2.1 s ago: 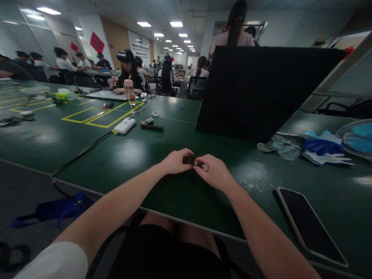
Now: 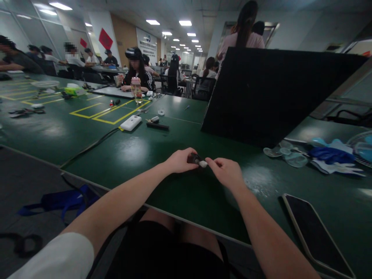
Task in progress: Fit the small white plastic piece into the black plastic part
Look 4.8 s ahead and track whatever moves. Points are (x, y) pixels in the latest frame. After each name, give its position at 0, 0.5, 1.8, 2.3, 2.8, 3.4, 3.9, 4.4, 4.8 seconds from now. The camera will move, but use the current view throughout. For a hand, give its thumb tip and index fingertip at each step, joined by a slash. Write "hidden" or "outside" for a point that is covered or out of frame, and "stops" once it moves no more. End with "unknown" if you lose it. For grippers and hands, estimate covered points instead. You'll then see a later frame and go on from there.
black plastic part: (194, 159) (141, 144) (187, 145) (187, 151) (193, 160) stops
white pointed plastic spindle: (203, 164) (148, 149) hidden (215, 166) (216, 169) (206, 163) (209, 164) (207, 162) (206, 163)
small white plastic gear: hidden hidden hidden (205, 171) (202, 168) (200, 163) (196, 164) stops
left hand: (195, 168)/(196, 157) (143, 151)/(146, 140) (189, 147)/(185, 143) (190, 155)/(188, 146) (192, 164)/(193, 153) (196, 169)/(197, 157) (197, 169)/(198, 158) (196, 167)/(196, 156) (194, 166)/(193, 155)
right hand: (207, 159)/(211, 169) (211, 156)/(213, 168) (201, 172)/(200, 167) (206, 167)/(207, 163) (211, 170)/(215, 169) (201, 167)/(199, 160) (203, 164)/(204, 163) (204, 165)/(203, 155) (207, 166)/(202, 155)

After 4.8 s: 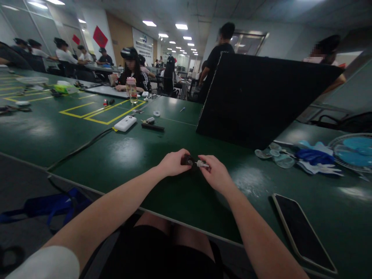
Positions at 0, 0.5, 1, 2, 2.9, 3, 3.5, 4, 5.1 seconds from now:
black plastic part: (188, 160) (188, 159) (188, 159) (133, 145) (177, 145) (193, 152) (185, 148) (190, 160) (191, 162)
white pointed plastic spindle: (202, 164) (199, 164) (197, 163) (140, 149) (177, 159) (197, 164) hidden hidden (206, 163)
left hand: (190, 166)/(189, 156) (190, 166)/(190, 155) (191, 168)/(191, 156) (133, 150)/(140, 141) (183, 144)/(178, 141) (194, 147)/(188, 144) (188, 152)/(185, 142) (193, 168)/(194, 156) (195, 170)/(196, 159)
right hand: (202, 167)/(198, 156) (203, 162)/(200, 155) (202, 161)/(199, 159) (204, 157)/(205, 149) (192, 175)/(196, 162) (193, 174)/(198, 160) (195, 165)/(198, 163) (201, 161)/(198, 162) (198, 163)/(198, 155)

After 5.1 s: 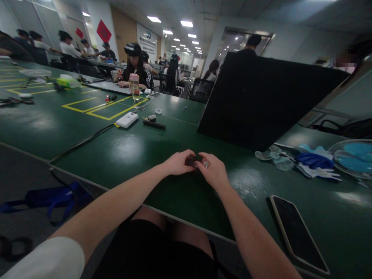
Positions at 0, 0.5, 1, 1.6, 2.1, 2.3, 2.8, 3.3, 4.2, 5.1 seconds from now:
black plastic part: (191, 160) (190, 158) (191, 158) (190, 158) (189, 159) (187, 158) (125, 140) (105, 127) (180, 143) (187, 156)
white pointed plastic spindle: (206, 163) (202, 161) (202, 161) (200, 163) (198, 163) (197, 163) (134, 145) (123, 144) (204, 167) hidden
left hand: (194, 169)/(196, 158) (193, 165)/(191, 155) (194, 165)/(192, 155) (193, 166)/(192, 156) (193, 166)/(192, 155) (188, 167)/(189, 155) (128, 148)/(130, 137) (112, 126)/(109, 124) (183, 143)/(180, 138) (189, 161)/(192, 150)
right hand: (197, 162)/(198, 154) (202, 162)/(199, 152) (200, 162)/(200, 150) (199, 165)/(195, 154) (204, 160)/(203, 161) (213, 153)/(210, 151) (214, 151)/(211, 153) (208, 155)/(206, 157) (201, 166)/(200, 165) (205, 160)/(203, 163)

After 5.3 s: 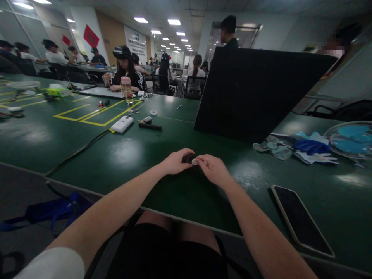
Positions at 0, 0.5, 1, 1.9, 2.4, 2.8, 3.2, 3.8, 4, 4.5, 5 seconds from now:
black plastic part: (188, 158) (189, 159) (188, 159) (187, 158) (140, 146) (121, 144) (129, 134) (183, 147) (178, 142) (178, 148) (188, 155)
white pointed plastic spindle: hidden (204, 159) (199, 158) (196, 162) (150, 148) (131, 151) (136, 151) (196, 165) (198, 164) hidden hidden
small white plastic gear: (195, 162) (192, 161) (191, 160) hidden hidden hidden hidden hidden (196, 158) (195, 158) (200, 154)
left hand: (191, 165)/(194, 154) (192, 165)/(193, 153) (191, 165)/(192, 154) (190, 165)/(191, 154) (142, 152)/(145, 141) (117, 155)/(128, 147) (131, 135)/(129, 129) (186, 146)/(183, 142) (181, 143)/(176, 137) (182, 153)/(181, 141) (189, 161)/(189, 150)
right hand: (197, 160)/(195, 162) (202, 161)/(202, 155) (200, 158)/(199, 157) (210, 149)/(204, 160) (208, 150)/(206, 159) (204, 153)/(203, 161) (198, 158)/(199, 165) (192, 168)/(194, 160) (197, 166)/(196, 162) (192, 160)/(195, 158) (199, 157)/(199, 154)

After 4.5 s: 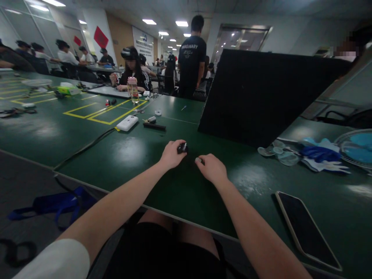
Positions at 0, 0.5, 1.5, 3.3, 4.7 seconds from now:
black plastic part: (183, 148) (192, 156) (193, 158) (181, 152) (130, 129)
white pointed plastic spindle: hidden hidden (203, 160) (191, 154) hidden
small white plastic gear: (199, 160) (204, 156) hidden hidden (119, 155)
left hand: (186, 153)/(185, 142) (193, 162)/(193, 151) (197, 166)/(195, 155) (185, 157)/(183, 147) (127, 127)/(124, 127)
right hand: (196, 161)/(198, 159) (203, 158)/(203, 156) (203, 151)/(200, 150) (184, 231)/(190, 236) (208, 163)/(211, 168)

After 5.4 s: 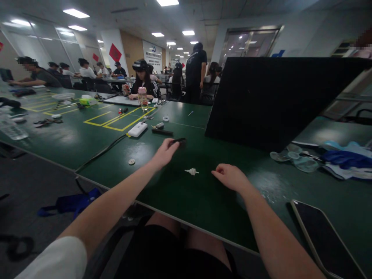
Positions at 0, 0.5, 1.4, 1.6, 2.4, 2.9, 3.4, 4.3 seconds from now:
black plastic part: (177, 142) (187, 150) (193, 151) (199, 154) (197, 161) (198, 166) stops
white pointed plastic spindle: (192, 171) (199, 171) (210, 169) (211, 169) (216, 166) (219, 165) (206, 169) (206, 170)
small white plastic gear: (131, 162) (151, 164) (187, 168) (192, 166) (212, 158) (202, 168) hidden hidden
left hand: (176, 143)/(175, 142) (188, 148)/(185, 148) (190, 146)/(190, 150) (196, 147)/(197, 152) (197, 167)/(197, 157) (200, 172)/(201, 162) stops
right hand: (214, 171)/(216, 175) (195, 176)/(191, 173) (200, 173)/(203, 166) (196, 174)/(197, 172) (214, 158)/(214, 159) (209, 161)/(212, 156) (207, 159)/(202, 162) (207, 162)/(202, 164)

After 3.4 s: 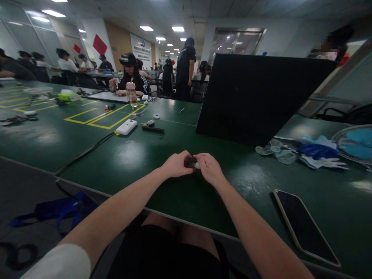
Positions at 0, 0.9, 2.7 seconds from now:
black plastic part: (190, 162) (189, 163) (120, 144)
white pointed plastic spindle: (197, 165) (197, 166) (127, 149)
left hand: (193, 171)/(191, 161) (192, 170)/(191, 160) (120, 149)/(129, 143)

